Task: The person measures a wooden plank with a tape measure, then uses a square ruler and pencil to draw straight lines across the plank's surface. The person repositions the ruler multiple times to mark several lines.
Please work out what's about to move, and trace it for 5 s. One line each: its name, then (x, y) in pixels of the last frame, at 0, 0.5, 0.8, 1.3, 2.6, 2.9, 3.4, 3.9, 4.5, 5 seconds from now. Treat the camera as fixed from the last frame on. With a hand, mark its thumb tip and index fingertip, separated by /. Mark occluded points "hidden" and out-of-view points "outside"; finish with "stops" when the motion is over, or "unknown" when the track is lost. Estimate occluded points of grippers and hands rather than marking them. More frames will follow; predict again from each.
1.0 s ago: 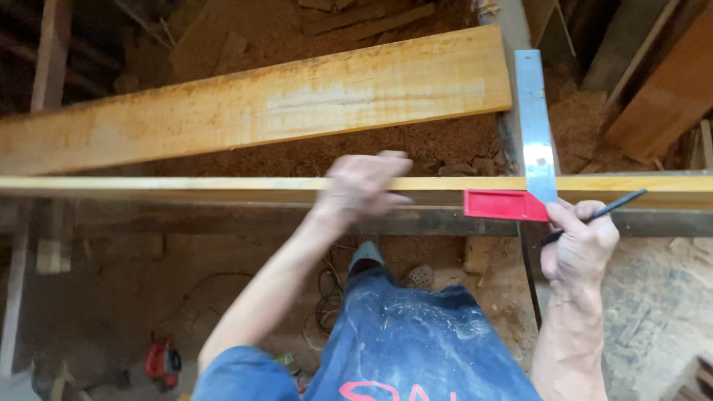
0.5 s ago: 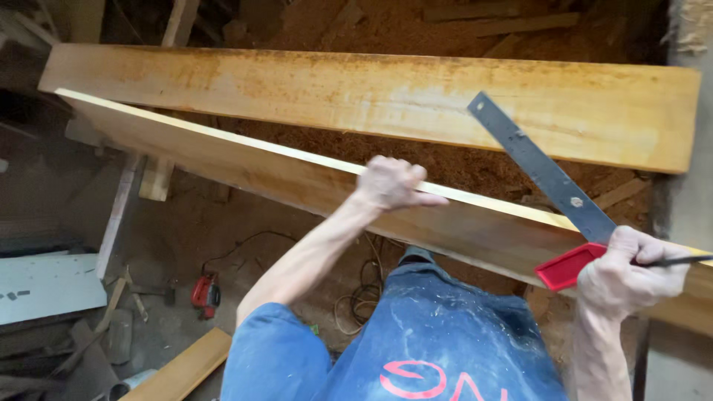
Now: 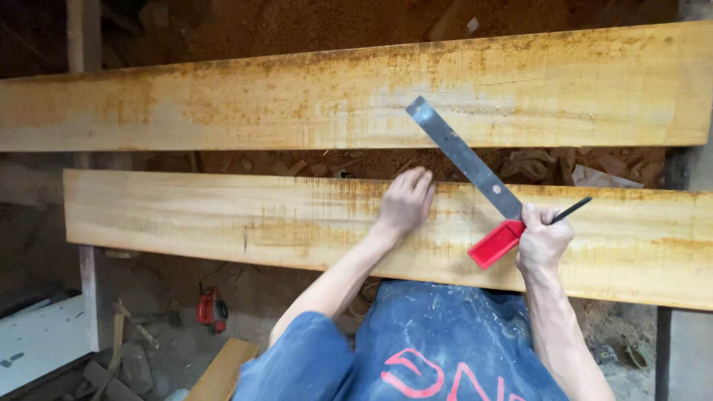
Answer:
long pale wooden plank: (457, 232) (659, 281) stops
shorter yellow wooden plank with brown stains: (351, 98) (351, 98) (409, 77) (389, 103) (595, 137) (605, 140) (597, 141) (598, 149) (568, 150) (352, 160)
steel square ruler with red handle: (477, 173) (480, 195) (483, 181) (474, 252) outside outside outside outside outside (635, 192)
dark pencil: (566, 213) (514, 154) (533, 197) (569, 280) outside outside outside outside outside (652, 237)
left hand: (437, 190)/(427, 182) (388, 141)/(405, 112) (395, 113)/(416, 88) (348, 107)/(379, 89) (653, 248)/outside (675, 252)/outside (675, 252)/outside (677, 256)/outside (660, 249)/outside (499, 179)/(514, 140)
right hand: (529, 205)/(543, 222) (520, 162)/(530, 148) (500, 215)/(532, 202) (561, 289)/(579, 287) outside outside outside outside outside (648, 217)/(673, 223)

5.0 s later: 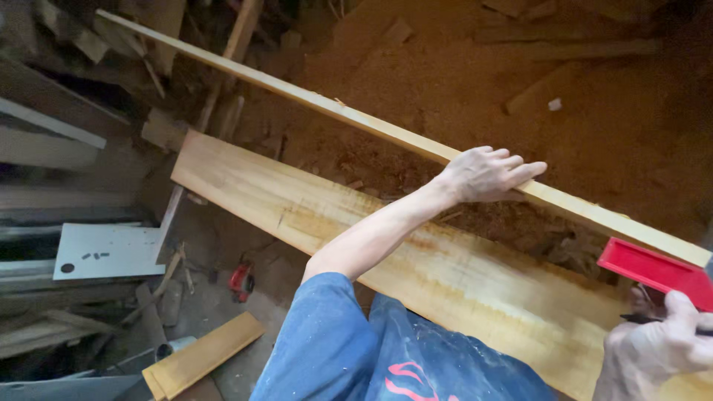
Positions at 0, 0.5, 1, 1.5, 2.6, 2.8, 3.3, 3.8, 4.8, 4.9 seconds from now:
shorter yellow wooden plank with brown stains: (390, 134) (432, 140) (484, 146) (486, 144) (495, 160) (500, 151) (503, 150) (490, 160) (490, 140) (475, 127)
steel square ruler with red handle: (663, 273) (652, 231) (626, 192) (590, 174) (580, 131) (581, 136) (573, 139) (583, 135) (573, 120) (569, 131)
dark pencil: (663, 323) (634, 350) (578, 310) (547, 290) (513, 256) (509, 256) (508, 253) (561, 280) (544, 227) (558, 235)
left hand: (520, 204)/(546, 168) (455, 162)/(442, 129) (472, 152)/(464, 147) (466, 160)/(459, 164) (456, 209)/(508, 207) (458, 207)/(506, 209) (457, 207)/(504, 207) (459, 206)/(502, 206) (449, 150)/(478, 121) (427, 121)/(436, 88)
right hand: (666, 301)/(693, 317) (600, 319)/(623, 340) (548, 283)/(568, 304) (524, 260)/(537, 283) (495, 226)/(502, 250) (492, 227)/(497, 251) (490, 228)/(496, 250) (556, 273)/(565, 262) (523, 200)/(536, 225) (537, 202)/(549, 223)

